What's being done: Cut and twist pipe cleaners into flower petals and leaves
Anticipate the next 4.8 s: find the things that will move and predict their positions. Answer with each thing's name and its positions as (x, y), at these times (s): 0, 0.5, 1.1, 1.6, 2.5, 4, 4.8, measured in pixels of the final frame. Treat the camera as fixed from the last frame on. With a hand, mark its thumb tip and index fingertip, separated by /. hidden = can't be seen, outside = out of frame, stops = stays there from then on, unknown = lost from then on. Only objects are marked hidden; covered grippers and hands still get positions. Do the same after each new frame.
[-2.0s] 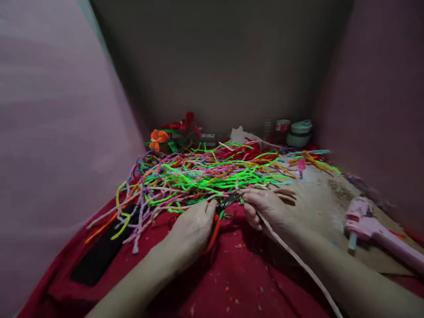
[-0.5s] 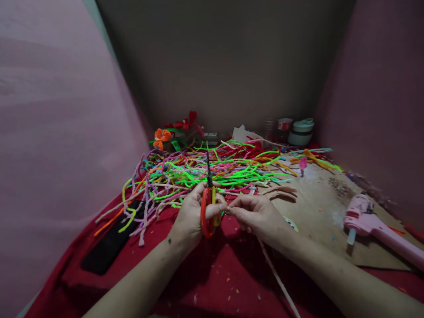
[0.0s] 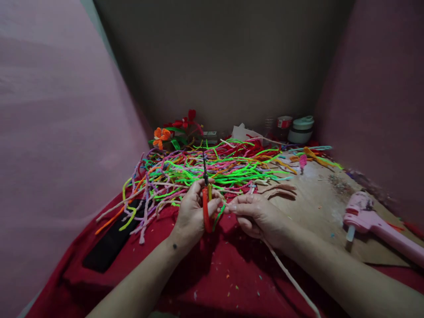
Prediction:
scissors with red and yellow handles: (207, 191) (207, 190) (213, 207) (213, 207) (213, 206) (176, 207) (175, 209)
pale pink pipe cleaner: (269, 247) (269, 247) (268, 242) (267, 242) (267, 246) (291, 256) (249, 223)
left hand: (224, 198)/(213, 182) (225, 201)/(215, 184) (206, 212)/(213, 198) (203, 212)/(209, 199) (202, 212)/(208, 202) (215, 216)/(225, 201) (230, 211)/(244, 214)
right hand: (228, 208)/(233, 214) (230, 205)/(232, 211) (236, 193)/(238, 200) (239, 190)/(239, 193) (239, 190)/(239, 191) (260, 172)/(264, 181) (256, 172)/(260, 179)

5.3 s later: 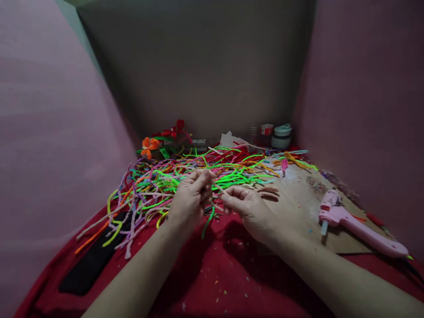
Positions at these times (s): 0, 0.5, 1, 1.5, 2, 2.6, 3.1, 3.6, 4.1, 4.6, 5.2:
pale pink pipe cleaner: (221, 190) (218, 190) (212, 200) (209, 192) (204, 181) (204, 179) (203, 180) (206, 184) (209, 188) (223, 199) (221, 196)
left hand: (213, 173)/(214, 180) (195, 167)/(199, 175) (192, 164)/(196, 173) (181, 160)/(185, 165) (223, 190)/(225, 195) (223, 190)/(220, 200) (219, 187)/(213, 197) (219, 188)/(213, 197) (222, 191)/(218, 207) (222, 205)/(224, 210) (221, 194)/(217, 192)
right hand: (223, 195)/(226, 204) (222, 197)/(219, 200) (216, 206)/(219, 214) (217, 207)/(220, 216) (222, 200)/(221, 209) (223, 204)/(221, 209) (217, 203)/(222, 213) (217, 201)/(217, 216) (221, 203)/(222, 211) (226, 207)/(228, 219) (227, 199)/(226, 211)

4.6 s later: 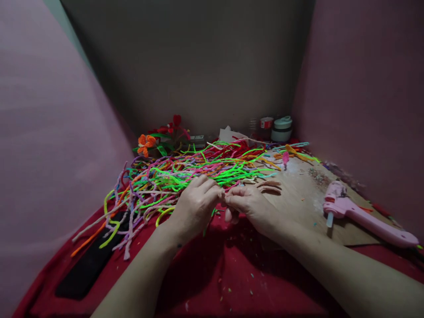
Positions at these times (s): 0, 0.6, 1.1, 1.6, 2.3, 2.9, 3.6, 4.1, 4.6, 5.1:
pale pink pipe cleaner: (223, 194) (221, 191) (220, 187) (221, 187) (225, 202) (227, 204) (224, 195) (224, 193) (226, 192) (226, 196)
left hand: (223, 201)/(226, 205) (221, 189)/(218, 187) (225, 195)/(221, 202) (221, 194)/(218, 202) (220, 193)/(218, 201) (224, 192)/(223, 200) (233, 199)/(226, 208) (228, 197)/(221, 205) (226, 196)/(220, 204) (222, 186)/(217, 189)
right hand: (227, 203)/(230, 215) (228, 194)/(228, 206) (227, 202)/(226, 212) (231, 191)/(222, 186) (224, 203)/(231, 214) (225, 203)/(228, 212) (227, 192)/(231, 198) (226, 192)/(229, 196) (230, 191)/(235, 197) (225, 197)/(232, 204)

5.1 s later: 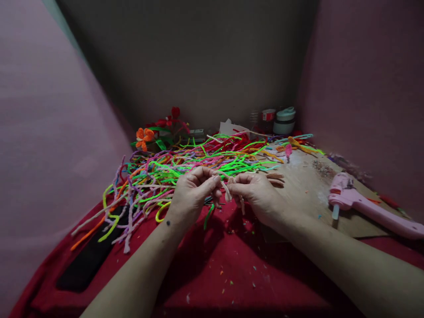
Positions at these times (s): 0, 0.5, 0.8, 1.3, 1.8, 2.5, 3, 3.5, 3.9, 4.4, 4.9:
pale pink pipe cleaner: (227, 188) (228, 186) (229, 183) (231, 181) (233, 183) (235, 182) (225, 175) (225, 178) stops
left hand: (222, 178)/(218, 181) (226, 190)/(226, 189) (234, 196)/(228, 192) (235, 201)/(232, 193) (236, 196)/(236, 196) (235, 187)/(236, 192) (223, 178)/(221, 187) (231, 186)/(226, 193) (230, 187)/(226, 194) (229, 187)/(226, 194) (226, 181)/(229, 195)
right hand: (225, 189)/(233, 196) (229, 187)/(234, 192) (231, 185)/(237, 192) (232, 181)/(236, 185) (234, 183)/(235, 185) (235, 173)/(238, 182) (227, 185)/(231, 188) (232, 176)/(235, 180) (235, 182)/(234, 189) (231, 184)/(233, 193) (227, 183)/(235, 188)

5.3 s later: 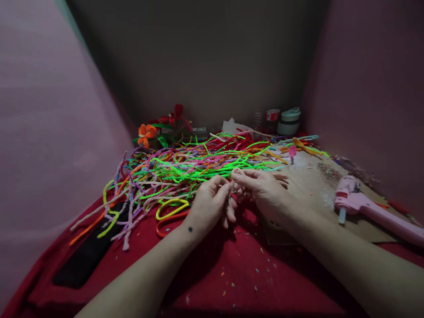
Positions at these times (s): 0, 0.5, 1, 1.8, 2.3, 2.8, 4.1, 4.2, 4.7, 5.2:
pale pink pipe cleaner: (232, 185) (232, 191) (232, 190) (230, 181) (230, 181) (226, 180) (224, 188) (224, 189) (226, 180) (226, 186)
left hand: (237, 184)/(233, 191) (234, 194)/(229, 197) (228, 183)/(227, 185) (234, 185)/(231, 190) (235, 187)/(235, 191) (230, 182)/(231, 185) (228, 188)/(225, 196) (228, 188)/(224, 195) (231, 197)/(232, 202) (227, 181)/(226, 184)
right hand: (236, 175)/(235, 184) (234, 177)/(237, 180) (234, 179)/(234, 184) (232, 185)/(235, 191) (233, 187)/(236, 193) (231, 184)/(229, 191) (224, 199)/(229, 210) (224, 199)/(230, 210) (224, 181)/(238, 201) (226, 190)/(239, 201)

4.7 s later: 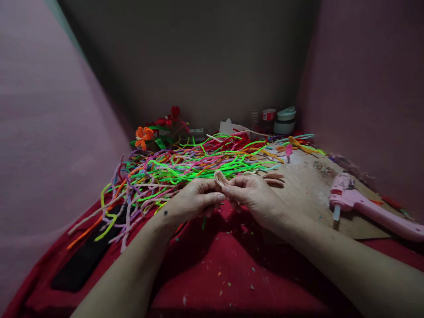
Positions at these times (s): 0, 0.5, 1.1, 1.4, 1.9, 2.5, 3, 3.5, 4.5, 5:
pale pink pipe cleaner: (221, 180) (221, 186) (222, 183) (222, 188) (226, 189) (226, 202) (225, 192) (222, 188) stops
left hand: (227, 197)/(227, 202) (222, 181)/(221, 184) (223, 180)/(222, 183) (223, 181)/(219, 190) (229, 188)/(224, 195) (224, 184)/(222, 191) (226, 185)/(221, 193) (223, 192)/(224, 191) (220, 198)/(226, 197) (222, 188)/(223, 187)
right hand: (219, 181)/(233, 201) (221, 190)/(234, 201) (224, 189)/(234, 200) (223, 194)/(232, 206) (226, 195)/(235, 206) (222, 203)/(232, 211) (223, 198)/(234, 206) (223, 195)/(232, 203) (220, 202)/(227, 199) (221, 199)/(228, 201)

